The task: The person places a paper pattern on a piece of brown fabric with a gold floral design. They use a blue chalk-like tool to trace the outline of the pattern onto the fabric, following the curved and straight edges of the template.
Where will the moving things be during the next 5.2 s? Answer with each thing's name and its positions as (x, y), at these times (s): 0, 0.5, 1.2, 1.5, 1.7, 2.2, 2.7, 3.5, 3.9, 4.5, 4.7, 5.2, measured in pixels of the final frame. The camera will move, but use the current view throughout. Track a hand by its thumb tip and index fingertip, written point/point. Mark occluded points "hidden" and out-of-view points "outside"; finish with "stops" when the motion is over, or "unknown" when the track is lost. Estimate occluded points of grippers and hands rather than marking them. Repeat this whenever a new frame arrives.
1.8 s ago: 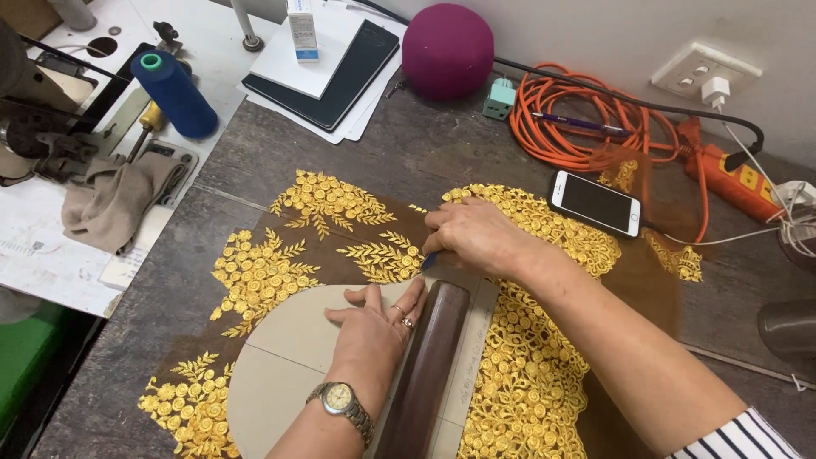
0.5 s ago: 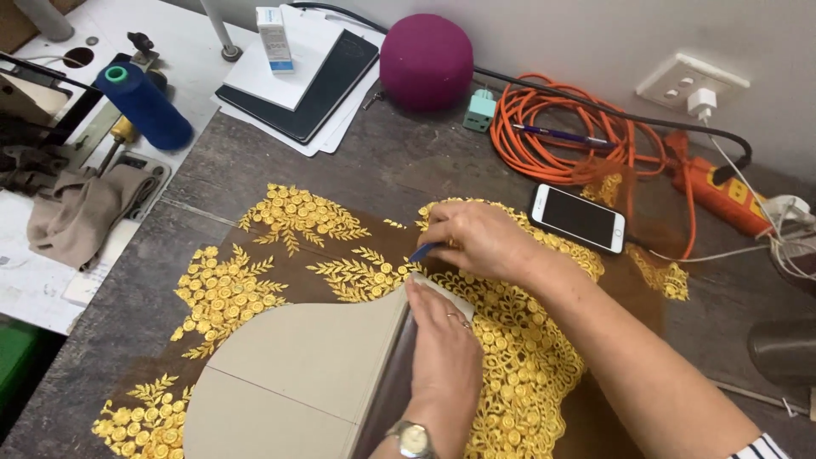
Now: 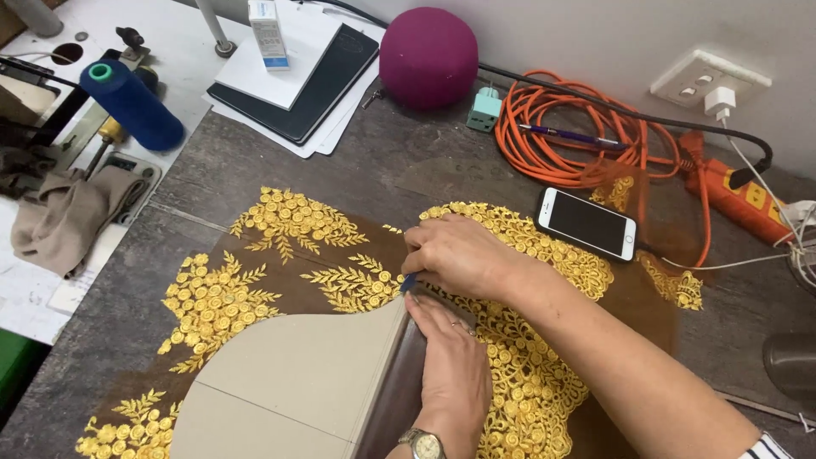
blue tailor's chalk: (409, 282) (407, 283) (425, 266) (457, 238) (475, 249) (435, 272) (427, 272) (462, 277) (453, 278) (446, 282) (460, 289) (462, 291)
left hand: (482, 354)/(441, 318) (483, 352)/(448, 316) (489, 338)/(447, 310) (490, 334)/(450, 311) (409, 289)/(405, 287) (405, 290)/(399, 297) (406, 288)/(397, 295) (427, 291)/(417, 284) (477, 357)/(437, 307) (477, 356)/(435, 318) (474, 356)/(436, 316) (477, 372)/(442, 326)
right hand: (414, 287)/(411, 281) (412, 285)/(417, 281) (440, 259)/(432, 262) (460, 245)/(450, 232) (476, 258)/(473, 243) (438, 276)/(435, 268) (429, 274)/(423, 267) (464, 281)/(459, 272) (448, 279)/(447, 269) (440, 286)/(438, 276) (454, 292)/(452, 286) (459, 293)/(457, 284)

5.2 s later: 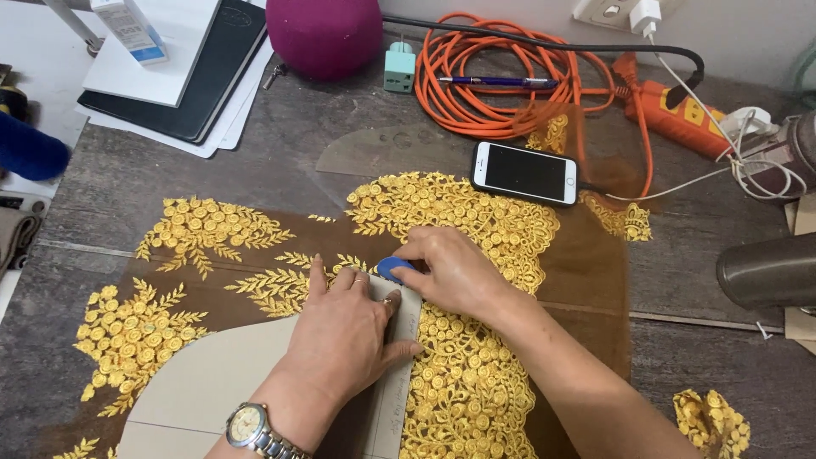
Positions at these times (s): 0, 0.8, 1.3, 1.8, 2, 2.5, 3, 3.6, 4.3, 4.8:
blue tailor's chalk: (395, 269) (395, 271) (416, 274) (417, 280) (435, 279) (425, 281) (457, 289) (425, 286) (421, 286) (432, 293)
left hand: (421, 350)/(384, 308) (423, 347)/(386, 308) (431, 359)/(393, 306) (433, 361)/(398, 305) (432, 362)/(402, 303) (432, 368)/(414, 300) (431, 369)/(416, 301) (423, 365)/(414, 307) (428, 369)/(414, 305) (429, 370)/(415, 304)
right hand: (391, 273)/(390, 263) (391, 276)/(391, 266) (412, 281)/(415, 272) (414, 288)/(418, 281) (428, 283)/(428, 274) (420, 287)/(423, 282) (450, 292)/(450, 292) (430, 290)/(425, 282) (424, 288)/(416, 279) (437, 300)/(431, 296)

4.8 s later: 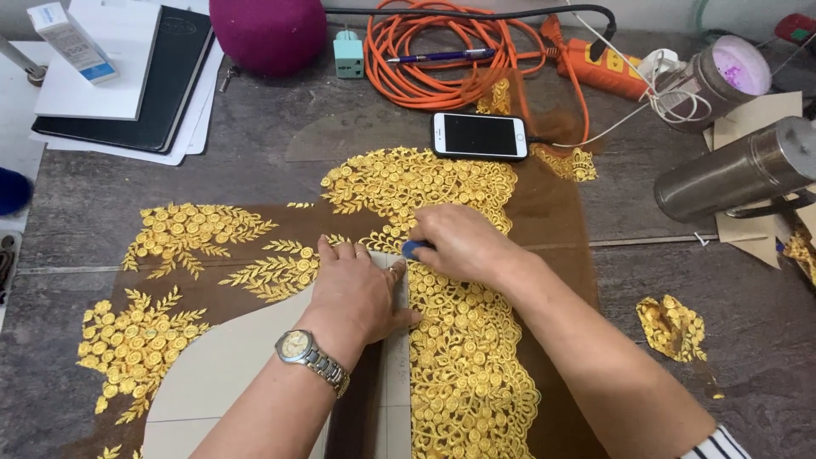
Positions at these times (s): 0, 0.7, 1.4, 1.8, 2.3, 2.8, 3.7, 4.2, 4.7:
blue tailor's chalk: (416, 249) (525, 368) (535, 433) (532, 437) (462, 320) (418, 266) (412, 259) (422, 281) (415, 262)
left hand: (425, 316)/(402, 264) (425, 306)/(404, 260) (288, 323)/(292, 291) (240, 294)/(250, 281) (372, 266)/(367, 261) (387, 264)/(392, 265) (383, 254)/(390, 261) (390, 264)/(392, 264) (389, 266)/(392, 264)
right hand: (420, 253)/(415, 252) (531, 373)/(525, 371) (540, 443)/(533, 432) (538, 444)/(527, 438) (462, 323)/(464, 322) (418, 268)/(423, 272) (412, 261)/(419, 267) (420, 283)/(425, 290) (414, 262)/(423, 268)

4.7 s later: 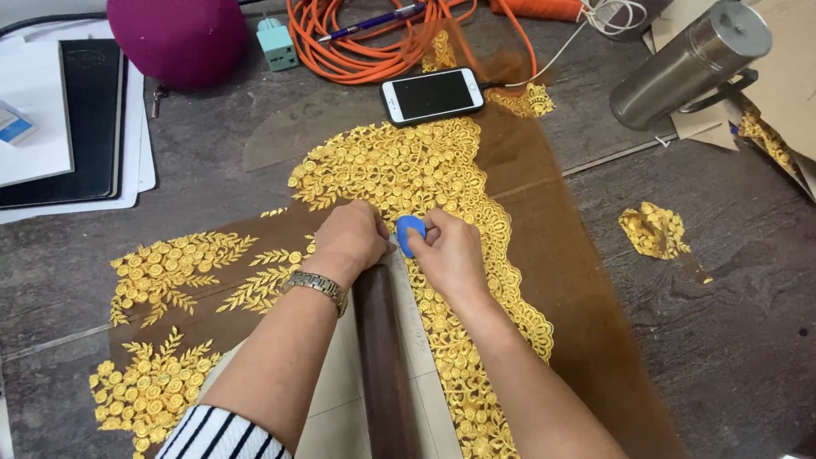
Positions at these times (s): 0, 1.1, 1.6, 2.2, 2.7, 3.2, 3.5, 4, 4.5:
blue tailor's chalk: (411, 235) (501, 402) outside outside outside outside outside outside outside
left hand: (387, 246)/(389, 244) (401, 341)/(414, 339) outside outside outside outside outside outside outside
right hand: (410, 235)/(420, 239) (501, 404)/(508, 420) outside outside outside outside outside outside outside

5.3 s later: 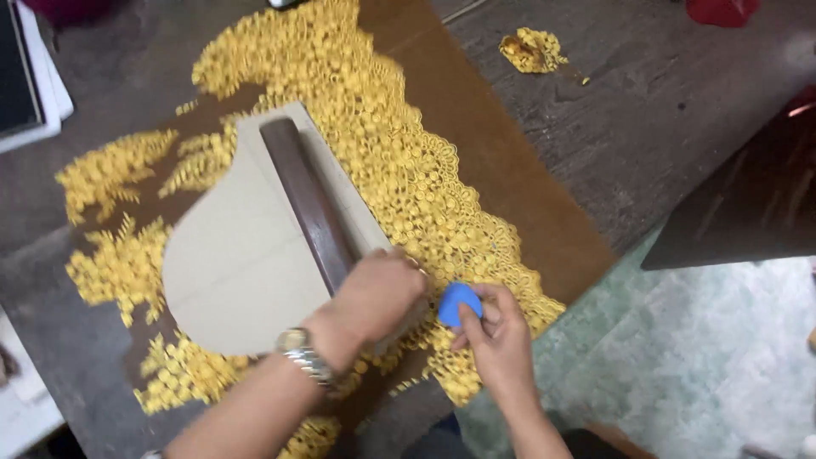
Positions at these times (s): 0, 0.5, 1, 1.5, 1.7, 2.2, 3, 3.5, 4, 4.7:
blue tailor's chalk: (459, 305) (445, 310) (445, 321) (440, 318) (438, 319) (421, 346) (418, 340) (419, 346) (412, 347) (408, 357)
left hand: (420, 304)/(407, 308) (414, 297)/(410, 295) (410, 306)/(418, 308) (416, 311)/(423, 310) (416, 312)/(421, 312) (415, 313)/(423, 314) (408, 316)/(420, 314) (392, 324)/(439, 289) (402, 328)/(440, 292) (411, 336)/(443, 289)
right hand: (462, 308)/(468, 296) (444, 313)/(456, 296) (444, 321)/(455, 307) (437, 326)/(452, 305) (436, 327)/(449, 307) (421, 351)/(432, 330) (413, 346)/(423, 331) (414, 349)/(427, 335) (406, 351)/(420, 337) (405, 363)/(417, 349)

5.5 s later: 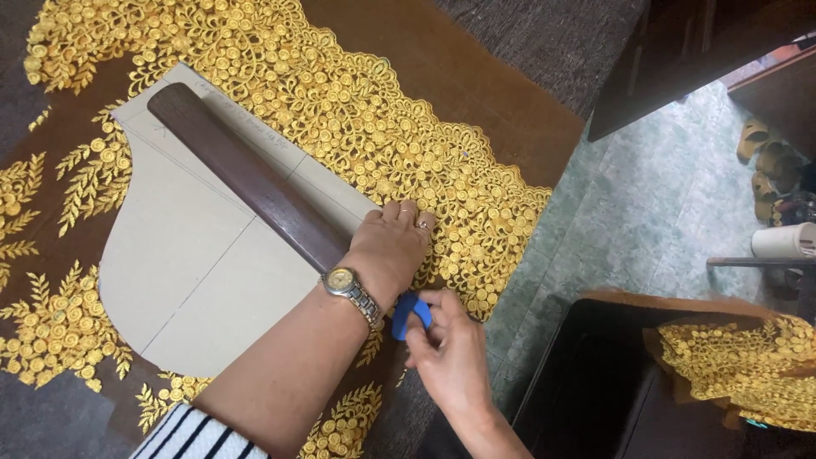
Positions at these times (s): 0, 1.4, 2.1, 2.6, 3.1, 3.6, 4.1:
blue tailor's chalk: (411, 315) (406, 309) (476, 252) (479, 107) (281, 252) (148, 349) (149, 351)
left hand: (397, 275)/(425, 219) (400, 275)/(425, 223) (396, 286)/(430, 217) (447, 261)/(445, 249) (187, 401)/(196, 403) (128, 330)/(120, 328) (158, 325)/(151, 311)
right hand: (409, 321)/(415, 302) (406, 314)/(415, 297) (475, 254)/(484, 236) (486, 123)/(488, 115) (290, 262)/(289, 242) (151, 357)/(161, 343) (158, 354)/(161, 349)

